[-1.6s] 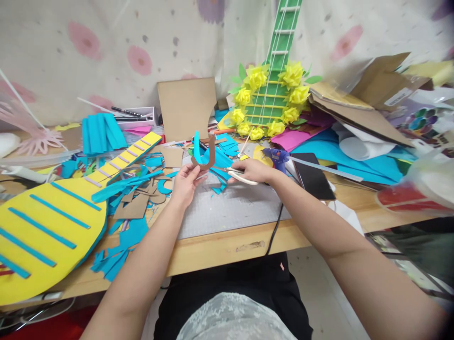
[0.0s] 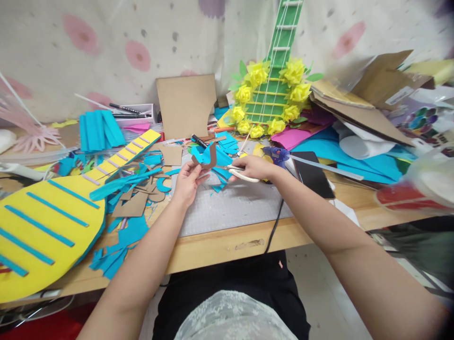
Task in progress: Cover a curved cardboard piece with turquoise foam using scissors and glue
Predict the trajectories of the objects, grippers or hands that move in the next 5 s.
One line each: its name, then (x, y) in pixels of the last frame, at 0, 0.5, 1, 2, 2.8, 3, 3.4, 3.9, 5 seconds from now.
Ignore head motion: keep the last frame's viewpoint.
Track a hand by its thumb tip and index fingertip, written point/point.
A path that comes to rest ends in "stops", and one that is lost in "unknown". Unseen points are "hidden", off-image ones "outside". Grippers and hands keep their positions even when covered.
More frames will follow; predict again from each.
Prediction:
white-handled scissors: (231, 169) (229, 168) (228, 169) (225, 145) (222, 161) (231, 165) stops
curved cardboard piece with turquoise foam backing: (211, 163) (210, 162) (208, 161) (204, 166) (194, 149) (195, 151) (197, 151) stops
right hand: (229, 180)/(239, 175) (227, 180)/(237, 175) (226, 180)/(235, 175) (214, 162)/(221, 160) (213, 168)/(221, 170) (229, 177)/(235, 171) (233, 183)/(239, 175) (234, 181)/(244, 174) (233, 177)/(240, 170)

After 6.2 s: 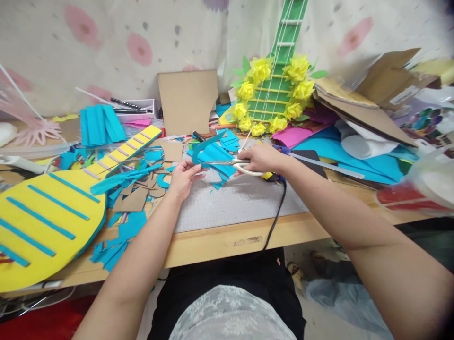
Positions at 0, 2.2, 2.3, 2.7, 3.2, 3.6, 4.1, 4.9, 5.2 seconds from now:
white-handled scissors: (235, 163) (217, 156) (217, 153) (218, 155) (217, 155) (216, 160) (217, 160) (221, 167) (221, 166)
curved cardboard piece with turquoise foam backing: (199, 147) (192, 153) (192, 154) (197, 157) (199, 161) (200, 165) (201, 165) (194, 160) (193, 154)
left hand: (202, 165)/(195, 164) (204, 165)/(202, 164) (206, 166)/(203, 165) (205, 164)/(200, 169) (196, 157)/(199, 166) (206, 166)/(199, 169) (206, 165)/(200, 166) (193, 164)/(189, 164) (193, 160)/(191, 157)
right hand: (234, 173)/(244, 166) (210, 170)/(220, 167) (208, 169)/(216, 165) (209, 172)/(217, 164) (209, 173)/(217, 166) (210, 176)/(215, 169) (211, 175)/(218, 169) (223, 170)/(230, 167) (220, 172)/(230, 170)

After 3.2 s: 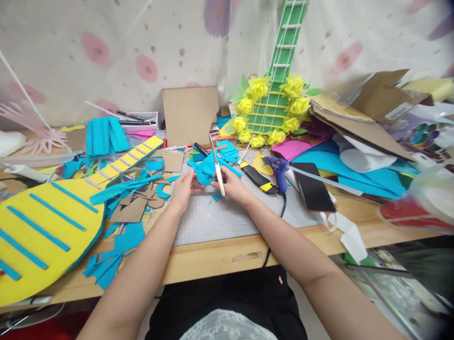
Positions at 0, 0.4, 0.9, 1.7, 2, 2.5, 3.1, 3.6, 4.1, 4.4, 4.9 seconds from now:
white-handled scissors: (217, 167) (216, 171) (217, 172) (221, 178) (220, 178) (229, 178) (230, 176) (231, 176) (231, 177) (229, 177) (228, 173)
curved cardboard piece with turquoise foam backing: (199, 173) (200, 176) (200, 177) (194, 171) (194, 165) stops
left hand: (197, 168)/(199, 177) (206, 177)/(199, 180) (206, 177)/(200, 177) (193, 175)/(190, 175) (193, 171)/(191, 169) (200, 176)/(196, 174) stops
right hand: (209, 185)/(217, 178) (210, 187)/(215, 180) (211, 186)/(217, 180) (223, 181)/(230, 179) (220, 184)/(230, 181) (228, 182)/(238, 181) (233, 181)/(240, 178) (231, 181)/(241, 179) (231, 181)/(240, 178) (231, 182)/(239, 179) (227, 178)/(235, 179)

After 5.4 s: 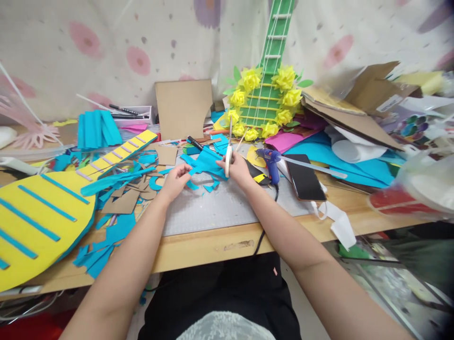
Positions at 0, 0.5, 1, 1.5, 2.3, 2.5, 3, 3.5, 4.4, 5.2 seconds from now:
white-handled scissors: (219, 163) (218, 161) (227, 157) (219, 158) (215, 147) (215, 145) (219, 148) stops
curved cardboard piece with turquoise foam backing: (190, 174) (194, 175) (192, 175) (190, 176) (187, 178) (187, 178) (188, 176) (197, 175) (176, 162) (176, 158)
turquoise foam sheet: (205, 160) (205, 163) (208, 164) (206, 162) (214, 165) (214, 165) (209, 161) (209, 165) (217, 166) (217, 169)
left hand: (194, 176)/(192, 171) (201, 174)/(196, 175) (189, 163)/(190, 166) (162, 156)/(166, 156) (163, 159)/(164, 164) (178, 167)/(172, 169) (190, 182)/(184, 180) (191, 184)/(192, 181) (196, 165)/(194, 164) (192, 167)/(190, 165)

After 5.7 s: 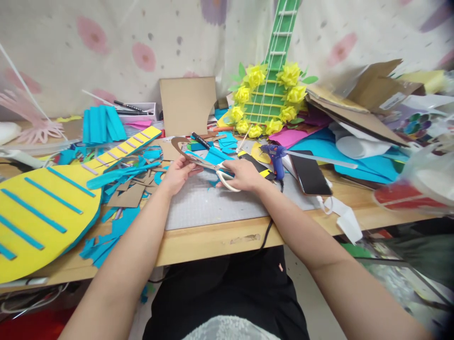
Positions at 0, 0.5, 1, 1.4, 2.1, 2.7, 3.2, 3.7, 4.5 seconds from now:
left hand: (198, 164)/(195, 160) (200, 164)/(197, 160) (200, 165)/(198, 161) (201, 166)/(201, 162) (201, 167)/(200, 163) (202, 168)/(202, 163) stops
right hand: (216, 186)/(225, 174) (218, 183)/(229, 176) (221, 178)/(231, 175) stops

